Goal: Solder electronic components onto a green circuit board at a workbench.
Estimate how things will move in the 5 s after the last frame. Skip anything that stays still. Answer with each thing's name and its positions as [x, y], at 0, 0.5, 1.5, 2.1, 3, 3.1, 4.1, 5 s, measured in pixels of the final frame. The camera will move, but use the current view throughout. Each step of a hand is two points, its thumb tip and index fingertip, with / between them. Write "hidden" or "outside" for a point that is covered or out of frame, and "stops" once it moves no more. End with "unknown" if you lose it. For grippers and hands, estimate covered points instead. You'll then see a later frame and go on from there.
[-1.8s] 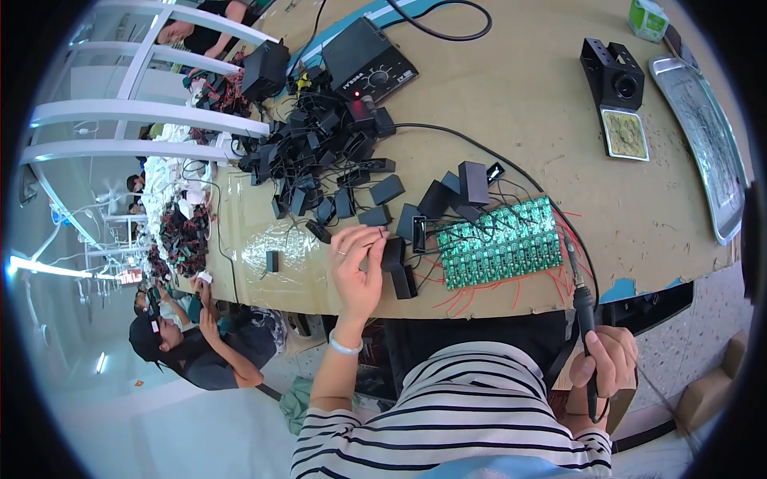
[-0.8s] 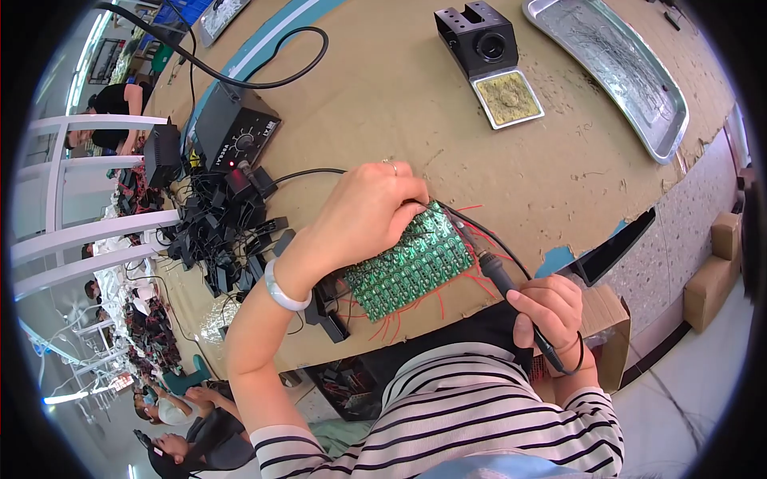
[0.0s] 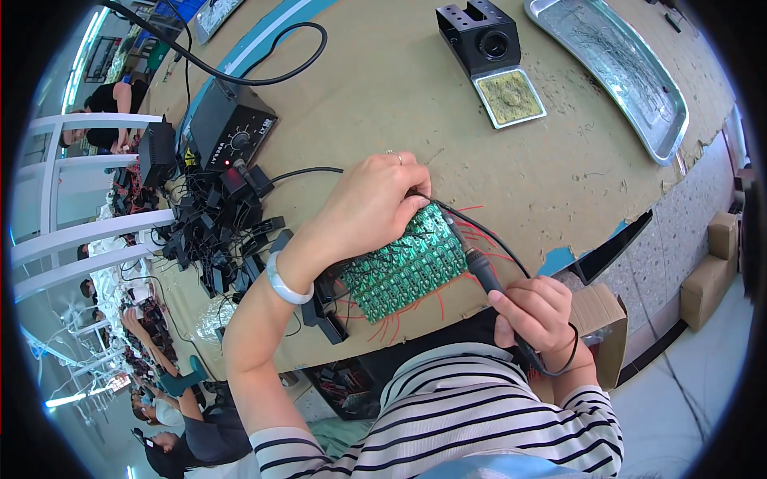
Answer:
soldering iron: [482, 269] [474, 275] [483, 272] [481, 272] [512, 286] [512, 286] [496, 289] [522, 296]
left hand: [419, 201]/[418, 199] [420, 202]/[419, 198] [420, 202]/[416, 202] [420, 202]/[416, 202] [421, 203]/[416, 196] [420, 203]/[416, 196] [431, 217]/[434, 211] [433, 215]/[435, 206]
right hand: [502, 303]/[492, 291] [492, 315]/[483, 304] [502, 311]/[495, 294] [501, 308]/[492, 294] [514, 338]/[525, 310] [516, 335]/[524, 310] [513, 325]/[509, 309] [522, 348]/[533, 319]

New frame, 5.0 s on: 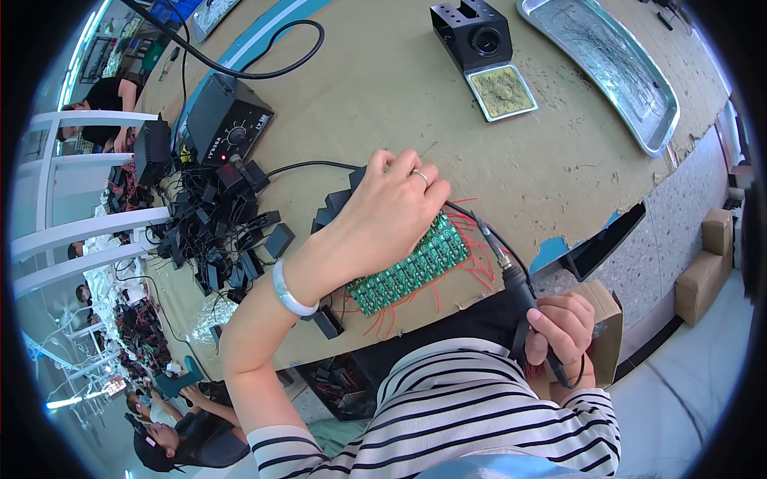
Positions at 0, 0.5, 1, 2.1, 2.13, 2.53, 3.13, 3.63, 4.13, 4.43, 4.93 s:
soldering iron: [518, 286] [517, 295] [475, 306] [422, 330] [422, 330] [435, 341] [439, 340] [456, 323] [441, 341] [437, 340] [448, 345]
black plastic case with wires: hidden hidden [280, 296] [297, 295] [297, 295] [298, 295] [293, 299] [287, 304] [306, 310] stops
left hand: [427, 208]/[429, 199] [408, 222]/[421, 203] [309, 332]/[270, 315] [357, 301]/[356, 295] [358, 299]/[356, 296] [359, 300]/[358, 297] [352, 306]/[348, 295] [320, 321]/[323, 304] [355, 323]/[362, 309] [360, 321]/[363, 308] [363, 320]/[364, 308]
right hand: [519, 338]/[529, 309] [529, 338]/[533, 319] [500, 347]/[494, 332] [449, 353]/[435, 344] [448, 355]/[435, 345] [458, 380]/[448, 363] [466, 373]/[456, 359] [484, 352]/[485, 336] [473, 361]/[465, 354] [468, 359]/[458, 353] [477, 370]/[469, 361]

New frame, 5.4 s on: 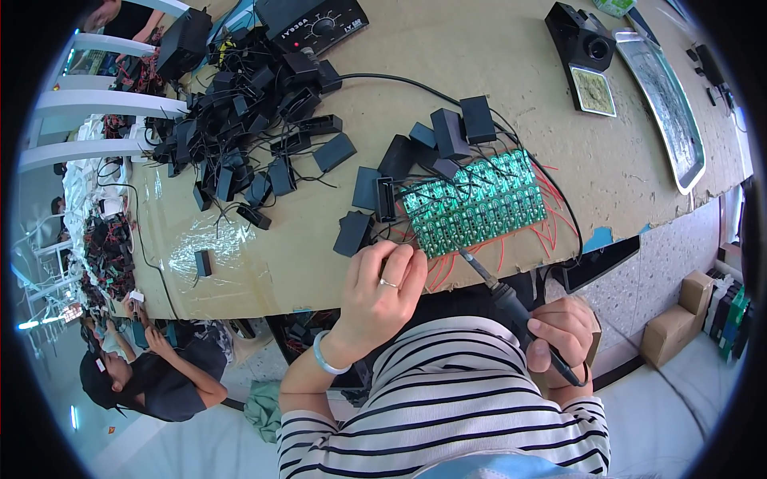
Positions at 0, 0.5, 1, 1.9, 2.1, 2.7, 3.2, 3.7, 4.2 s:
soldering iron: [508, 303] [516, 300] [513, 293] [488, 284] [481, 290] [517, 296] [510, 305] [495, 303] [497, 317]
black plastic case with wires: [282, 176] [320, 196] [369, 223] hidden hidden hidden [373, 205] [377, 208] [377, 209]
left hand: [407, 269]/[417, 251] [325, 189]/[318, 165] [348, 210]/[351, 203] [413, 239]/[422, 226] [408, 242]/[423, 227] [407, 244]/[424, 226] [411, 265]/[431, 248] [421, 257]/[428, 246] [421, 264]/[430, 245]
right hand: [531, 333]/[532, 321] [542, 331]/[542, 321] [540, 321]/[539, 311] [513, 313]/[508, 302] [504, 317]/[500, 314] [533, 335]/[535, 318] [529, 342]/[530, 325] [515, 333]/[515, 323] [515, 352]/[513, 340]

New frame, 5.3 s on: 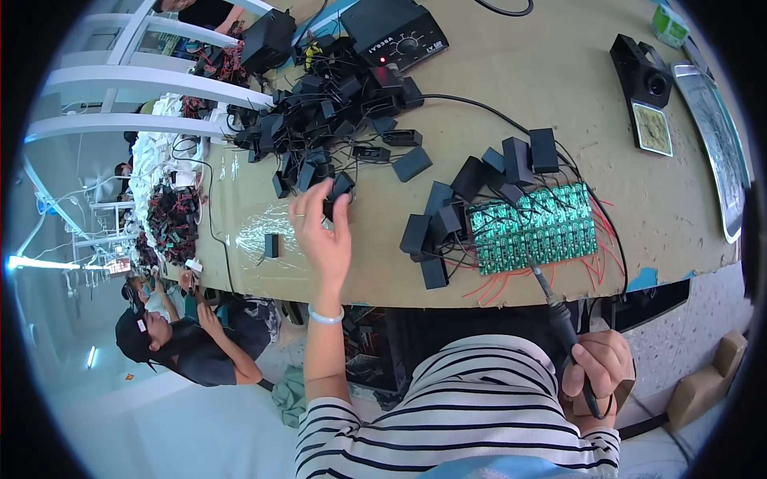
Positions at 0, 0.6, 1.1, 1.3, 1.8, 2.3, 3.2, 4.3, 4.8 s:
soldering iron: [562, 322] [552, 310] [543, 304] [537, 307] [563, 318] [558, 319] [535, 307] [555, 326] [546, 322]
black plastic case with wires: [339, 190] [396, 197] [455, 206] [455, 205] [455, 207] hidden hidden hidden hidden
left hand: [339, 196]/[329, 184] [478, 243]/[491, 230] [480, 250]/[484, 241] [477, 251]/[490, 237] [477, 252]/[489, 237] [475, 247]/[493, 233] [477, 251]/[489, 238] [462, 271]/[480, 255] [480, 272]/[495, 258]
right hand: [571, 363]/[578, 347] [563, 341]/[566, 330] [559, 333]/[558, 323] [554, 339]/[551, 329] [573, 355]/[576, 343] [568, 354]/[572, 341] [542, 347]/[546, 334] [565, 366]/[567, 351] [560, 354]/[563, 342]

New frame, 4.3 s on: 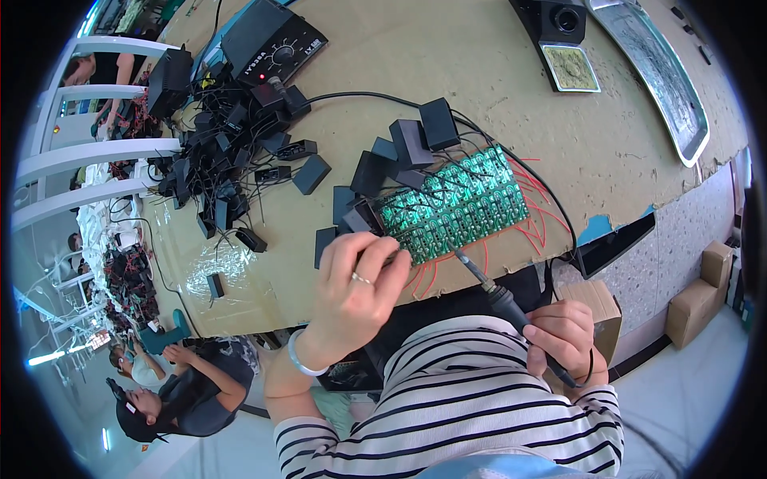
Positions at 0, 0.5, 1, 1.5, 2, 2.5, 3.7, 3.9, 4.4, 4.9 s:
soldering iron: [505, 304] [495, 301] [492, 301] [501, 297] [497, 303] [496, 300] [529, 292] [521, 296] [515, 286] [510, 281]
left hand: [388, 271]/[400, 252] [409, 267]/[421, 249] [417, 263]/[421, 248] [417, 260]/[423, 251] [418, 262]/[424, 252] [419, 262]/[426, 252] [221, 243]/[192, 251] [225, 229]/[232, 220] [386, 246]/[411, 210] [420, 235]/[425, 223]
right hand: [526, 342]/[524, 327] [519, 329]/[517, 318] [518, 332]/[514, 319] [528, 321]/[523, 312] [525, 333]/[520, 320] [522, 332]/[518, 318] [560, 326]/[557, 310] [545, 337]/[549, 312] [540, 313]/[538, 305] [532, 308]/[532, 298]

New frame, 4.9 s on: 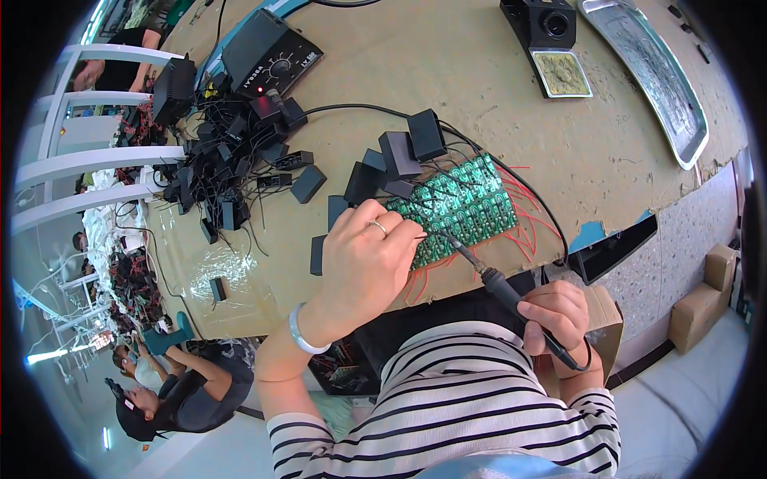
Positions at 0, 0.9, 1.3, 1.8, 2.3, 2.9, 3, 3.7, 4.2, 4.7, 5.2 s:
soldering iron: [500, 287] [487, 286] [489, 289] [485, 288] [498, 291] [505, 297] [505, 298] [512, 304] [510, 304] [495, 304] [493, 304]
left hand: [412, 243]/[416, 231] [402, 253]/[398, 249] [398, 257]/[396, 255] [398, 257]/[396, 256] [399, 256]/[396, 258] [399, 258]/[400, 245] [400, 258]/[402, 241] [310, 264]/[337, 233] [406, 277]/[425, 252] [418, 260]/[423, 248] [418, 262]/[422, 247]
right hand: [522, 314]/[521, 305] [510, 318]/[507, 305] [510, 321]/[508, 307] [505, 321]/[505, 306] [515, 331]/[520, 312] [526, 330]/[525, 316] [527, 331]/[526, 317] [535, 337]/[534, 324] [531, 338]/[531, 326] [516, 335]/[517, 322] [516, 337]/[516, 323]

